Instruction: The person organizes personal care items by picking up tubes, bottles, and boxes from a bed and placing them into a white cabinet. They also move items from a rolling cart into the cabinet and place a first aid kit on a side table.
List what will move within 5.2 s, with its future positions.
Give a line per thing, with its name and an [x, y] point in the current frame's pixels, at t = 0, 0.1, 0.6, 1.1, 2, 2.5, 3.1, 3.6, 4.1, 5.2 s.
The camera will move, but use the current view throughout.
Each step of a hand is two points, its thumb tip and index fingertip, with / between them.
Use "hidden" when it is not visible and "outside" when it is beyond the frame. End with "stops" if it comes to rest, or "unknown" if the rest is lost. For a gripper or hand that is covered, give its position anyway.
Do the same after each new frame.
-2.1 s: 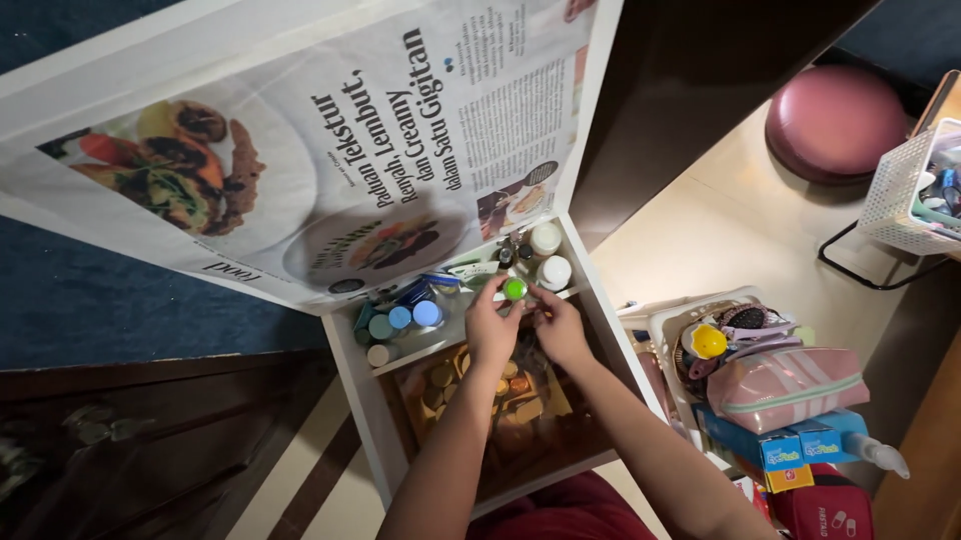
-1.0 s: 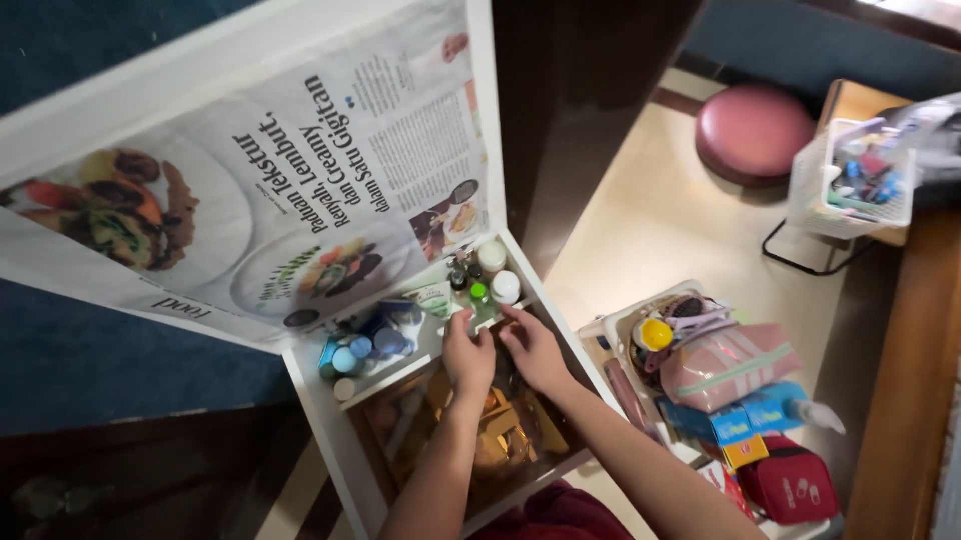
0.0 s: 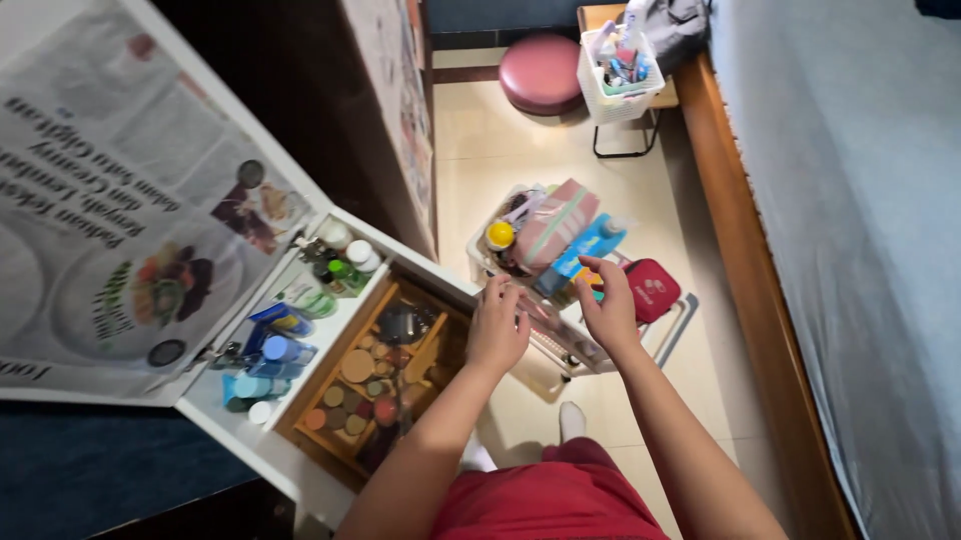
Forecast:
blue and green eye wash box: [562, 270] [562, 270] [562, 270] [575, 261] [566, 268] [558, 277] [546, 287] [536, 303] [532, 297] [544, 300]
blue and green eye wash box: [584, 249] [584, 249] [584, 249] [589, 243] [587, 250] [578, 262] [572, 269] [567, 268] [566, 274] [575, 284]
left hand: [523, 315]/[523, 297] [537, 309]/[536, 293] [581, 284]/[568, 260] [580, 281]/[562, 260] [571, 285]/[557, 262] [564, 293]/[552, 265] [552, 301]/[536, 272] [526, 287]/[495, 268] [523, 277]/[495, 263] [539, 274]/[514, 262]
right hand: [577, 281]/[580, 258] [593, 281]/[596, 259] [634, 264]/[631, 239] [612, 268]/[581, 235] [609, 257]/[585, 233] [600, 274]/[575, 246] [587, 274]/[565, 251] [572, 262]/[554, 234] [567, 257]/[554, 224] [568, 265]/[565, 251]

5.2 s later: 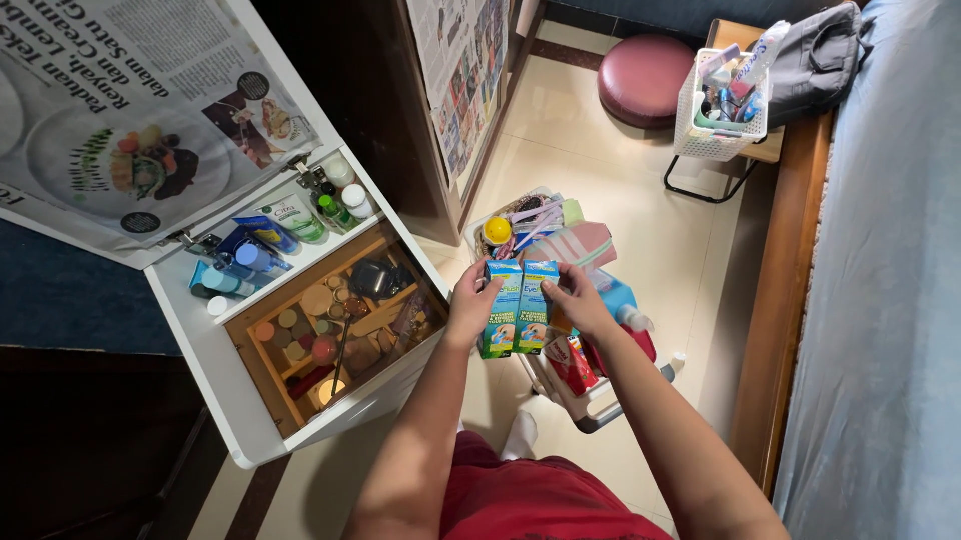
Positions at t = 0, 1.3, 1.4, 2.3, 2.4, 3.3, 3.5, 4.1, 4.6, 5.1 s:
blue and green eye wash box: [500, 309] [476, 303] [469, 304] [301, 301] [293, 293] [255, 238] [260, 243] [283, 250] [268, 245] [268, 244]
blue and green eye wash box: [535, 306] [512, 304] [507, 303] [335, 289] [323, 283] [285, 215] [292, 224] [308, 233] stops
left hand: [501, 281]/[487, 260] [469, 273]/[454, 251] [460, 272]/[445, 250] [269, 277]/[260, 261] [260, 276]/[251, 262] [238, 247]/[225, 225] [243, 252]/[231, 231] [268, 261]/[258, 242] [250, 258]/[235, 236] [290, 259]/[267, 237]
right hand: [534, 284]/[542, 270] [508, 266]/[507, 253] [500, 263]/[499, 249] [315, 252]/[319, 243] [304, 243]/[306, 234] [284, 219]/[275, 189] [293, 225]/[282, 199] [308, 233]/[300, 211] [303, 236]/[295, 202] [348, 241]/[360, 203]

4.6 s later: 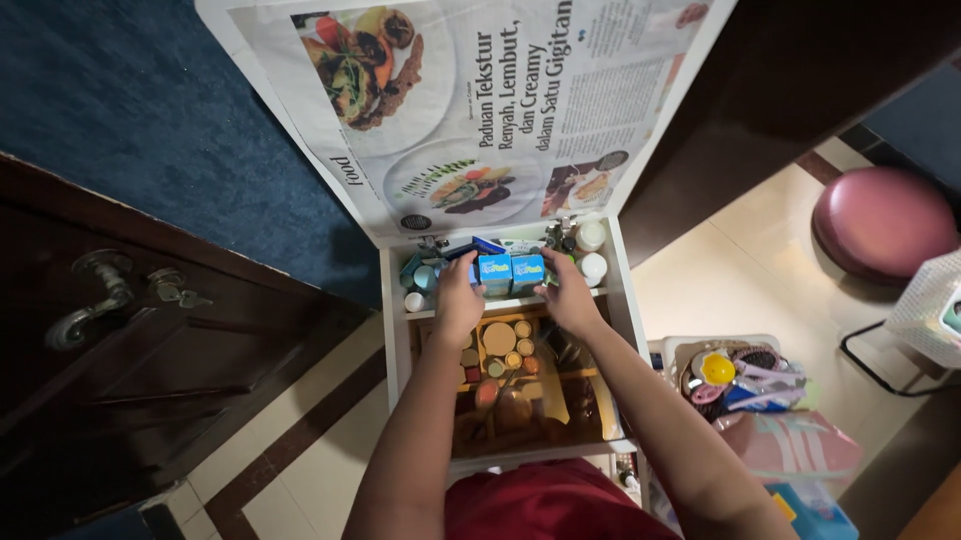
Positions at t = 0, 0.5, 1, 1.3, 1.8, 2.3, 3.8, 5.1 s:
orange and green box: outside outside outside outside outside [789, 529] [775, 519] [485, 347]
blue pump bottle: [817, 516] [817, 516] [817, 516] [817, 516] [794, 507] [789, 499] [809, 516] [809, 516]
left hand: [480, 285]/[475, 255] [529, 317]/[521, 287] [663, 422]/[675, 389] [712, 507]/[730, 477] outside/[759, 496] [747, 527]/[742, 495] [731, 492]/[736, 436] [477, 353]/[464, 319]
right hand: [536, 287]/[543, 249] [589, 326]/[621, 294] [714, 423]/[768, 410] [762, 495]/[809, 486] outside outside/[846, 537] [756, 495]/[775, 471] [518, 350]/[533, 314]

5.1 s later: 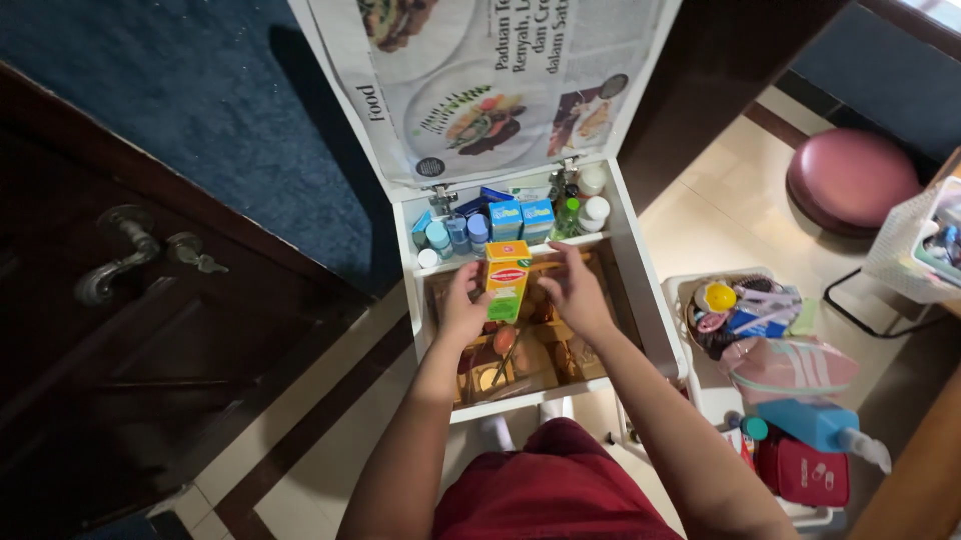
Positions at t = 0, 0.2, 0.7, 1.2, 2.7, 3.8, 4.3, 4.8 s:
blue and green eye wash box: [538, 219] [538, 219] [529, 214] [540, 210] [546, 175] stops
orange and green box: [506, 280] [495, 264] [494, 235] [501, 235] [521, 227] [504, 221] [505, 218] [512, 217]
left hand: [495, 295]/[479, 265] [487, 283]/[469, 253] [485, 256]/[467, 231] [490, 259]/[477, 234] [499, 259]/[494, 248] [506, 241]/[481, 222] [491, 245]/[492, 219] [498, 239]/[499, 216]
right hand: [538, 279]/[549, 244] [548, 257]/[559, 223] [553, 226]/[531, 204] [564, 218]/[544, 203] [525, 237]/[524, 212] [505, 238]/[504, 210] [529, 246]/[514, 214] [547, 240]/[522, 214]

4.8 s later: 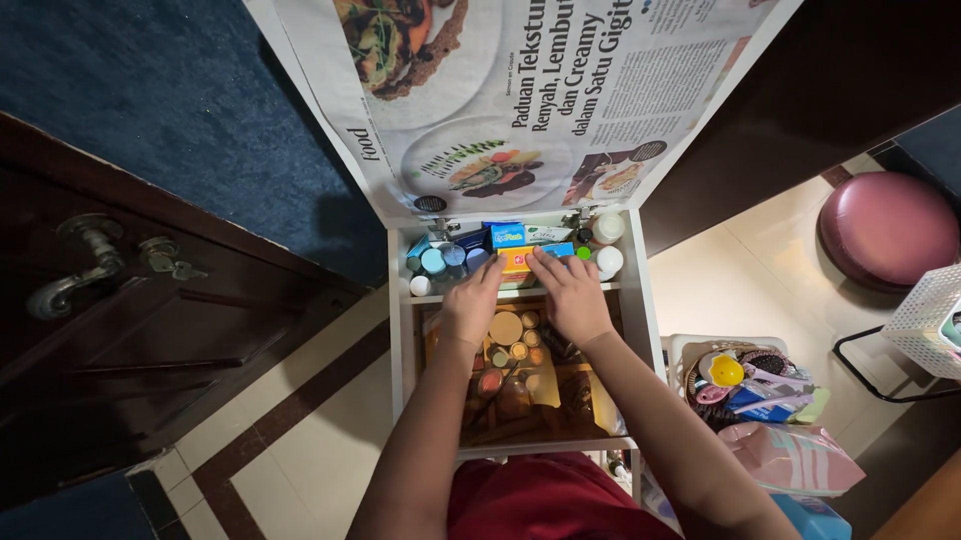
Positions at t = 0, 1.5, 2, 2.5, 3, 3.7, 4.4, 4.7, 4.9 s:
left hand: [498, 279]/[503, 255] [504, 287]/[505, 268] [502, 286]/[503, 268] [524, 291]/[519, 245] [512, 300]/[510, 247] [504, 302]/[511, 248] [541, 316]/[549, 256] [611, 375]/[638, 317] [646, 430]/[692, 392]
right hand: [552, 289]/[529, 259] [551, 293]/[529, 268] [549, 292]/[528, 268] [551, 306]/[529, 264] [544, 312]/[521, 267] [535, 324]/[521, 268] [570, 345]/[570, 287] [638, 396]/[663, 344] [683, 449]/[703, 421]

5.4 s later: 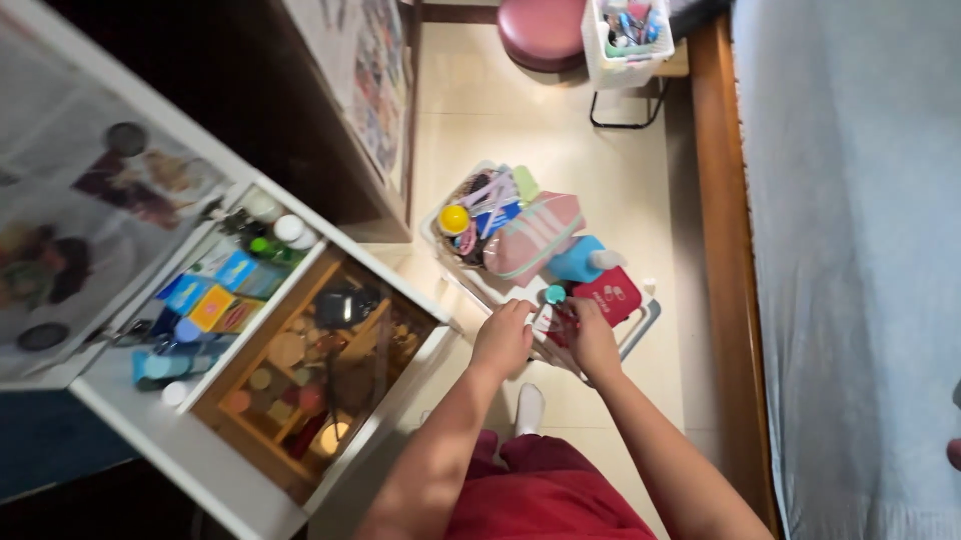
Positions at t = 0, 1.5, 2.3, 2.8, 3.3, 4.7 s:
small bottle with teal cap: [553, 300] [511, 302] [293, 354] [217, 370] [210, 365] [218, 361]
left hand: [528, 328]/[535, 312] [504, 298]/[508, 293] [293, 352]/[294, 349] [206, 376]/[208, 376] [220, 371]/[210, 370] [222, 389]/[207, 374]
right hand: [569, 324]/[564, 302] [517, 310]/[513, 285] [287, 377]/[272, 337] [217, 384]/[200, 358] [221, 367]/[187, 352] [250, 359]/[222, 344]

